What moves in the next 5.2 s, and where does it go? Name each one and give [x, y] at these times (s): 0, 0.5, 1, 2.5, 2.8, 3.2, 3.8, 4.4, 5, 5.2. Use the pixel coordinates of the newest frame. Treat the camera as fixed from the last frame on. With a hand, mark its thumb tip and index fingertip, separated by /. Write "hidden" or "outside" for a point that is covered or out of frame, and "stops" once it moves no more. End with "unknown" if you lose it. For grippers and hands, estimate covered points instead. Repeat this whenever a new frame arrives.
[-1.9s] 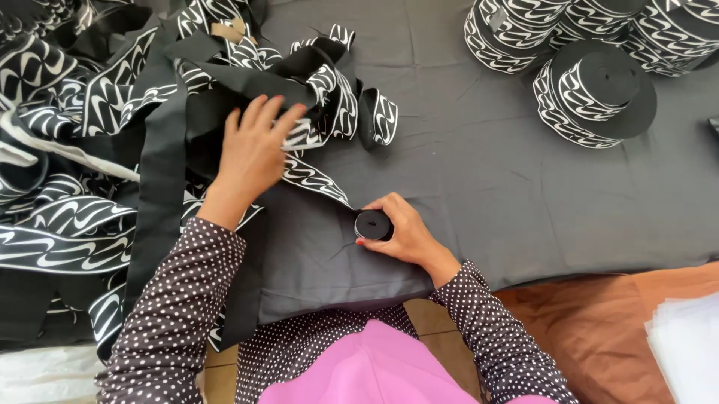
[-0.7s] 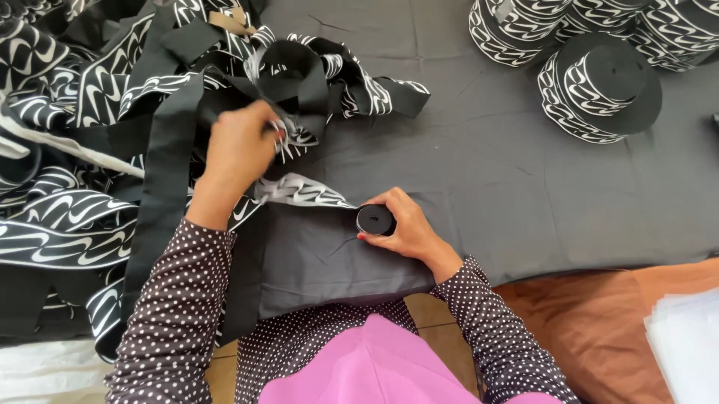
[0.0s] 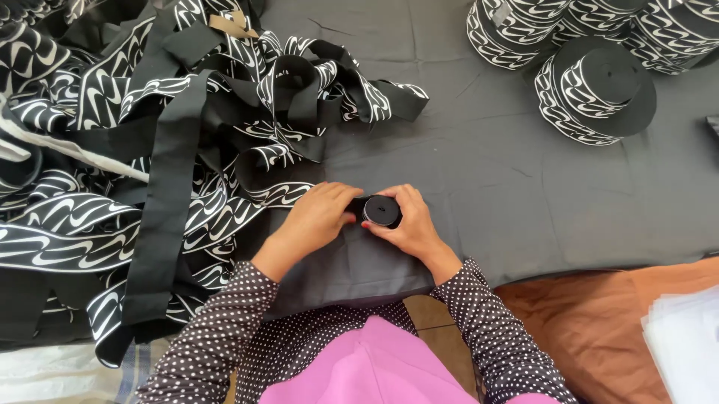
small roll of black-and-white patterned elastic band: [381, 211] [382, 207] [379, 198] [379, 197] [380, 192] [377, 198] [373, 202] [373, 204] [380, 201] [378, 200]
left hand: [352, 222]/[358, 193] [349, 214]/[355, 213] [371, 214]/[359, 195] [379, 214]/[369, 182] [368, 206]/[372, 188] [364, 206]/[361, 200] [361, 197]/[365, 181] [366, 205]/[362, 194] [369, 206]/[362, 192] [370, 207]/[365, 187]
right hand: [363, 224]/[381, 197] [364, 218]/[383, 194] [367, 217]/[383, 178] [387, 206]/[385, 176] [399, 198]/[391, 185] [371, 215]/[387, 170] [362, 218]/[370, 180] [358, 224]/[368, 181] [362, 221]/[397, 172] [368, 215]/[397, 168]

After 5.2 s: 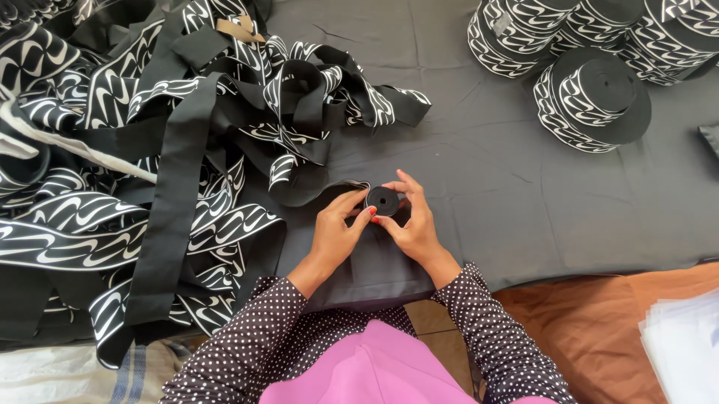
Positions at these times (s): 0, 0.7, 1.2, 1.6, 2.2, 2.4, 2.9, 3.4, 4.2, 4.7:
small roll of black-and-white patterned elastic band: [382, 202] [374, 203] [375, 204] [379, 204] [370, 208] stops
left hand: [374, 209]/[369, 190] [377, 222]/[362, 192] [382, 226]/[364, 195] [371, 224]/[366, 189] [377, 228]/[360, 197] [375, 228]/[358, 198] [373, 230]/[360, 196] [377, 225]/[361, 197] [380, 231]/[360, 199] [387, 228]/[354, 203]
right hand: [371, 217]/[401, 171] [380, 216]/[389, 179] [363, 233]/[383, 185] [367, 215]/[387, 183] [364, 242]/[368, 193] [363, 233]/[363, 191] [360, 232]/[359, 195] [359, 225]/[385, 186] [376, 222]/[390, 181] [358, 233]/[380, 184]

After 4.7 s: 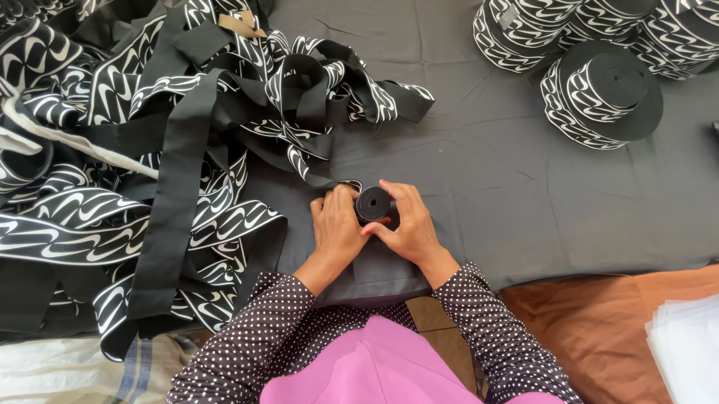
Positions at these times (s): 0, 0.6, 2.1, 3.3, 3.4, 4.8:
small roll of black-and-white patterned elastic band: [373, 204] [381, 205] [454, 208] [377, 211] [376, 211] [376, 219]
left hand: [389, 224]/[356, 199] [380, 230]/[362, 197] [297, 171]/[292, 142] [361, 223]/[343, 210] [360, 221]/[346, 213] [354, 232]/[368, 199]
right hand: [359, 230]/[382, 181] [376, 221]/[390, 181] [482, 201]/[455, 165] [370, 228]/[379, 188] [369, 228]/[379, 189] [367, 238]/[374, 201]

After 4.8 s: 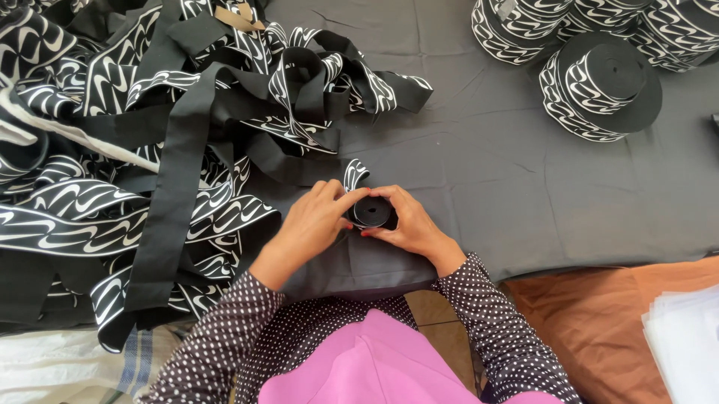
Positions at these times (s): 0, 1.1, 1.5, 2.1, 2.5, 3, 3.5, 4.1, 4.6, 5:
small roll of black-and-white patterned elastic band: [372, 212] [366, 210] [368, 195] [369, 196] [369, 189] [353, 197] [366, 210] [365, 202] stops
left hand: [350, 226]/[364, 193] [343, 205]/[350, 197] [348, 199]/[348, 185] [361, 206]/[364, 188] [367, 204]/[353, 187] [359, 207]/[348, 181] [372, 223]/[357, 198] [373, 215]/[360, 185] [375, 217]/[360, 187] [368, 218]/[360, 185]
right hand: [363, 231]/[370, 194] [370, 225]/[374, 190] [358, 223]/[371, 173] [373, 208]/[385, 166] [374, 214]/[389, 169] [379, 207]/[392, 158] [395, 193]/[366, 181] [396, 190]/[392, 207] [383, 199]/[380, 191] [380, 208]/[381, 186]

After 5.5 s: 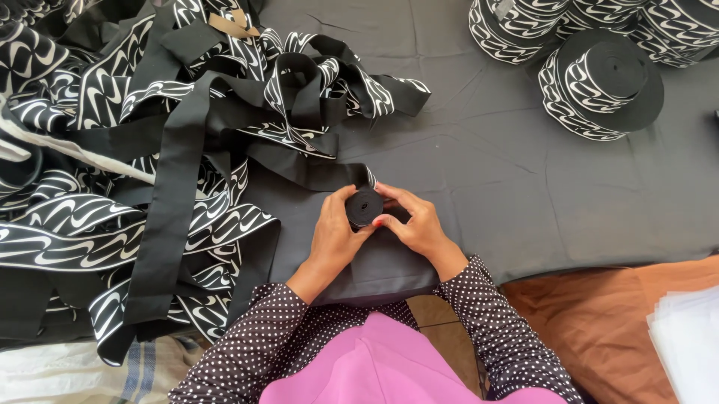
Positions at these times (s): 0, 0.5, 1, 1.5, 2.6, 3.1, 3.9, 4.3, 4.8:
small roll of black-and-white patterned elastic band: [364, 208] [367, 208] [373, 207] [379, 205] [382, 208] [377, 202] [379, 204] stops
left hand: [373, 227]/[353, 191] [374, 229]/[365, 191] [371, 221]/[359, 198] [368, 217]/[360, 198] [376, 226]/[366, 198] [360, 216]/[361, 191] [372, 218]/[361, 188] [373, 219]/[366, 193] [378, 219]/[366, 197]
right hand: [375, 218]/[377, 187] [373, 225]/[375, 188] [369, 231]/[378, 191] [370, 224]/[381, 187] [366, 242]/[373, 184] [364, 229]/[382, 182] [367, 225]/[382, 186] [365, 237]/[374, 189] [363, 233]/[382, 190]

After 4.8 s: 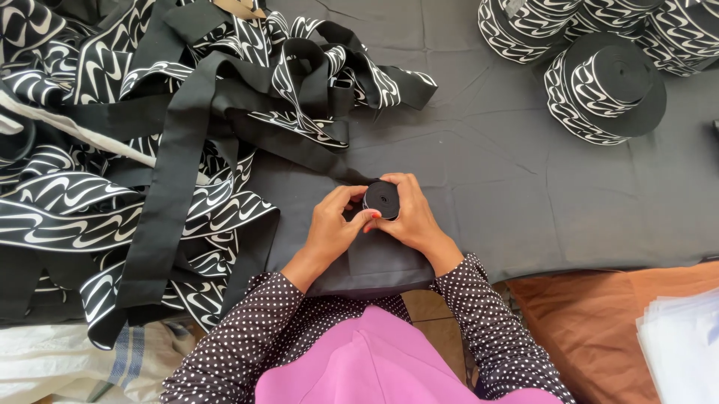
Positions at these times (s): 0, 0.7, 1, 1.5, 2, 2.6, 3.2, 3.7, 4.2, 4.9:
left hand: [379, 212]/[368, 189] [378, 216]/[366, 183] [371, 213]/[360, 176] [372, 209]/[362, 186] [372, 209]/[362, 180] [379, 213]/[371, 176] [396, 233]/[396, 195] [381, 218]/[354, 179] [376, 219]/[355, 182] [369, 208]/[361, 182]
right hand: [363, 225]/[384, 183] [367, 222]/[384, 179] [364, 227]/[374, 175] [367, 216]/[377, 176] [367, 218]/[375, 172] [366, 216]/[375, 177] [369, 215]/[377, 179] [366, 217]/[375, 180] [367, 223]/[375, 184] [364, 221]/[373, 178]

